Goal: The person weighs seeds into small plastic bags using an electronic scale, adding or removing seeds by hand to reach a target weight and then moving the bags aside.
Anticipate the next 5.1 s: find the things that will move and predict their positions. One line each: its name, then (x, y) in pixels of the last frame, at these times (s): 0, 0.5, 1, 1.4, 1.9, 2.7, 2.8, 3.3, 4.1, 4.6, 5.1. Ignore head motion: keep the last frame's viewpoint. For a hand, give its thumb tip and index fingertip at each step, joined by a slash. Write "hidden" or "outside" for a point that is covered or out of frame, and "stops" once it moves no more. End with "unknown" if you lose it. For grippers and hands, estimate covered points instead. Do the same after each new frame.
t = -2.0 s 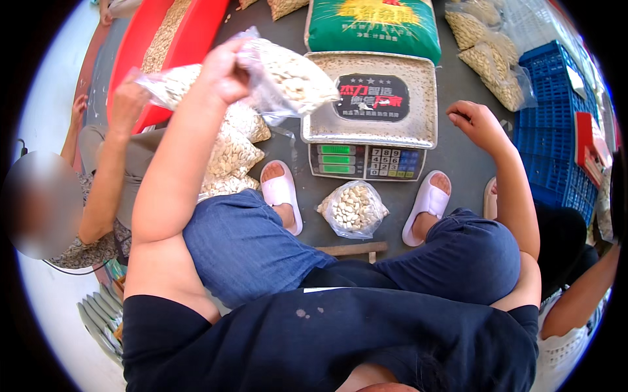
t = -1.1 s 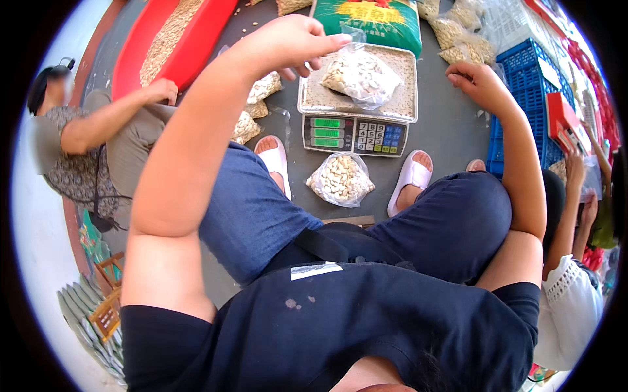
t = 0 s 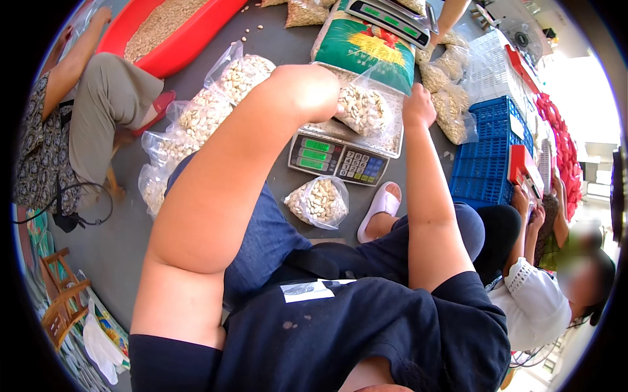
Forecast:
clear plastic bag of seeds: (363, 108) (352, 107) (351, 114) (348, 113) (352, 110) (357, 130) (336, 108) (350, 114) (365, 132) (367, 137) (371, 111)
left hand: (335, 111)/(317, 103) (311, 107)/(301, 102) (326, 104)/(305, 96) (329, 109)/(308, 98) (316, 114)/(297, 108) (332, 125)/(319, 116) (320, 118)/(300, 109) (332, 109)/(313, 99) (334, 128)/(334, 121) (359, 132)/(338, 121) (358, 116)/(341, 108)
right hand: (406, 94)/(410, 92) (362, 104)/(367, 94) (376, 89)/(386, 89) (358, 125)/(366, 122) (377, 102)/(379, 106) (371, 98)/(377, 94) (356, 134)/(360, 128) (354, 150)/(359, 147) (379, 100)/(381, 98) (357, 175)/(353, 171) (387, 142)/(388, 131)

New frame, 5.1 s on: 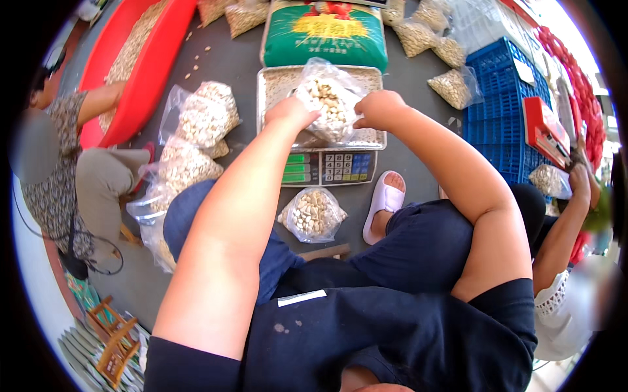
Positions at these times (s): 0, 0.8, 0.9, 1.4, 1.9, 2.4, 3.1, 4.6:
clear plastic bag of seeds: (329, 100) (441, 119) (431, 132) (409, 134) stops
clear plastic bag of seeds: (201, 119) (201, 119) (201, 119) (203, 117) (209, 116) (278, 86) (315, 102) (315, 102)
left hand: (314, 111)/(297, 108) (416, 130)/(412, 132) (414, 137)/(407, 140) (173, 88)/(159, 90) (176, 114)/(174, 118) (222, 78)/(213, 88) (278, 72)/(251, 83) (198, 102)/(187, 108)
right hand: (359, 129)/(360, 116) (464, 116)/(469, 119) (457, 133)/(462, 136) (343, 94)/(328, 76) (216, 128)/(219, 122) (307, 58)/(314, 52) (351, 47)/(345, 35) (354, 105)/(343, 72)

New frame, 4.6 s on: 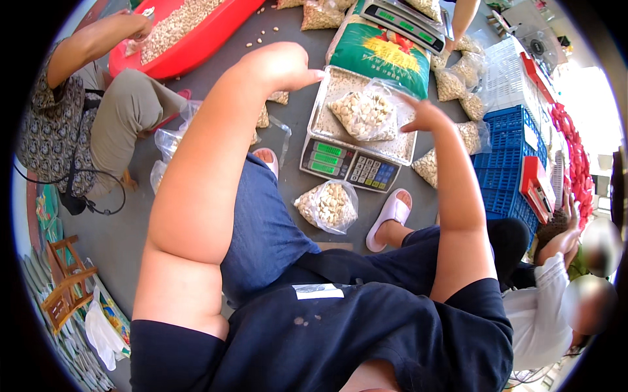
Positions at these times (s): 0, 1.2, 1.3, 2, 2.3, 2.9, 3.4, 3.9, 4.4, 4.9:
clear plastic bag of seeds: (366, 114) (435, 132) (436, 140) stops
clear plastic bag of seeds: hidden (273, 76) (275, 74) (349, 64) (426, 105) (424, 115) (406, 110) (410, 103) (417, 139) (361, 118)
left hand: (320, 78)/(297, 75) (262, 95)/(260, 87) (261, 88)/(260, 82) (323, 26)/(328, 29) (392, 101)/(391, 104) (394, 87)/(401, 88) (373, 100)/(383, 100) (352, 87)/(355, 92) (386, 103)/(386, 89) (311, 114)/(311, 95)
right hand: (404, 129)/(403, 100) (447, 159)/(446, 164) (450, 158)/(449, 161) (457, 129)/(454, 125) (449, 135)/(447, 130) (422, 111)/(424, 104) (402, 114)/(410, 118) (426, 103)/(430, 107) (419, 84)/(428, 82) (388, 113)/(390, 107)

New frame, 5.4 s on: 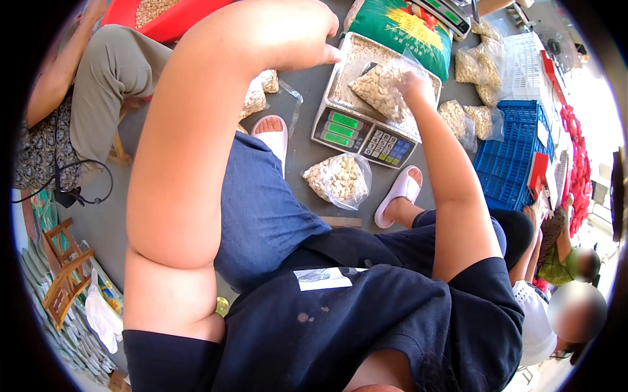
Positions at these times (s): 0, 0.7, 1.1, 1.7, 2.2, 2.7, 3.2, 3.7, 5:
clear plastic bag of seeds: (385, 89) (394, 106) (396, 103) (373, 91) (383, 94) (409, 130) (393, 98) (408, 101) (456, 113)
left hand: (335, 53)/(324, 37) (346, 62)/(333, 47) (350, 63)/(344, 46) (359, 70)/(332, 64) (363, 74)/(342, 61) (385, 78)/(367, 68) (398, 76)/(381, 65) (411, 75)/(398, 70) (413, 81)/(409, 85)
right hand: (394, 82)/(405, 78) (400, 99)/(406, 100) (346, 175)/(349, 157) (387, 84)/(394, 83) (413, 93)/(420, 98) (349, 171)/(357, 166) (392, 83)/(397, 79) (416, 93)/(424, 95) (457, 116)/(460, 118)

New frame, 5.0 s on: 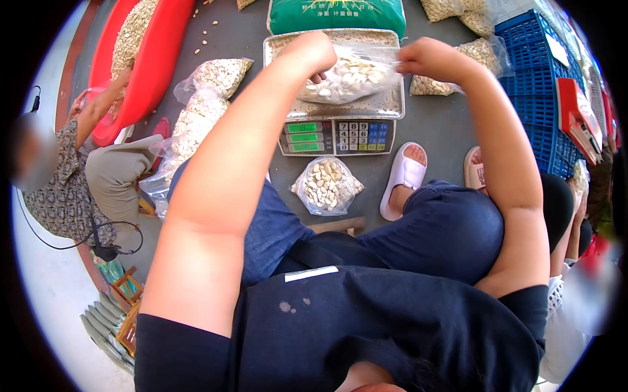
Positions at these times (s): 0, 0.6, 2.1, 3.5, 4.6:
clear plastic bag of seeds: (351, 76) (457, 109) hidden hidden hidden
clear plastic bag of seeds: (218, 77) (218, 77) (210, 70) (332, 79) (331, 78)
left hand: (323, 60)/(329, 64) (433, 107)/(434, 109) (154, 57)/(160, 58) (239, 128)/(228, 117) (169, 100)/(172, 104)
right hand: (402, 70)/(411, 70) (488, 126)/(490, 126) (226, 41)/(236, 39) (329, 46)/(336, 47) (362, 61)/(370, 68)

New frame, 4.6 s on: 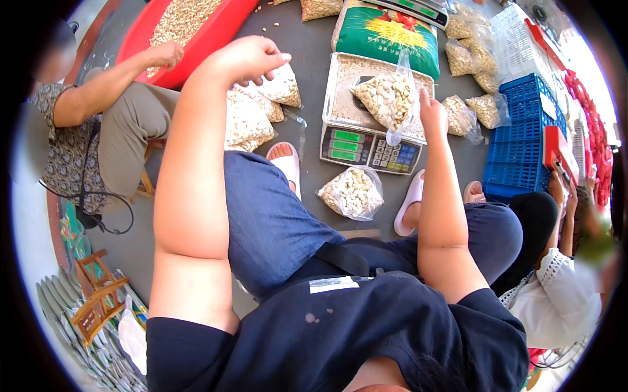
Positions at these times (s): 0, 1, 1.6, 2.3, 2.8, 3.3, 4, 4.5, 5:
clear plastic bag of seeds: (388, 100) (468, 150) stops
clear plastic bag of seeds: (279, 85) (274, 81) (356, 32) (410, 82) (403, 93) (392, 91) (381, 82) (393, 88) (391, 94)
left hand: (290, 56)/(278, 63) (252, 68)/(238, 69) outside/(317, 1) (389, 72)/(373, 85) (376, 67)/(352, 63) (361, 77)/(352, 74) (358, 69)/(357, 60) (360, 97)/(365, 96) (377, 90)/(374, 85)
right hand: (421, 93)/(421, 101) (484, 149)/(487, 154) (478, 118)/(483, 128) (454, 109)/(461, 115) (394, 71)/(394, 61) (417, 89)/(415, 91) (368, 63)/(365, 63) (400, 95)/(402, 96) (383, 85)/(392, 83)

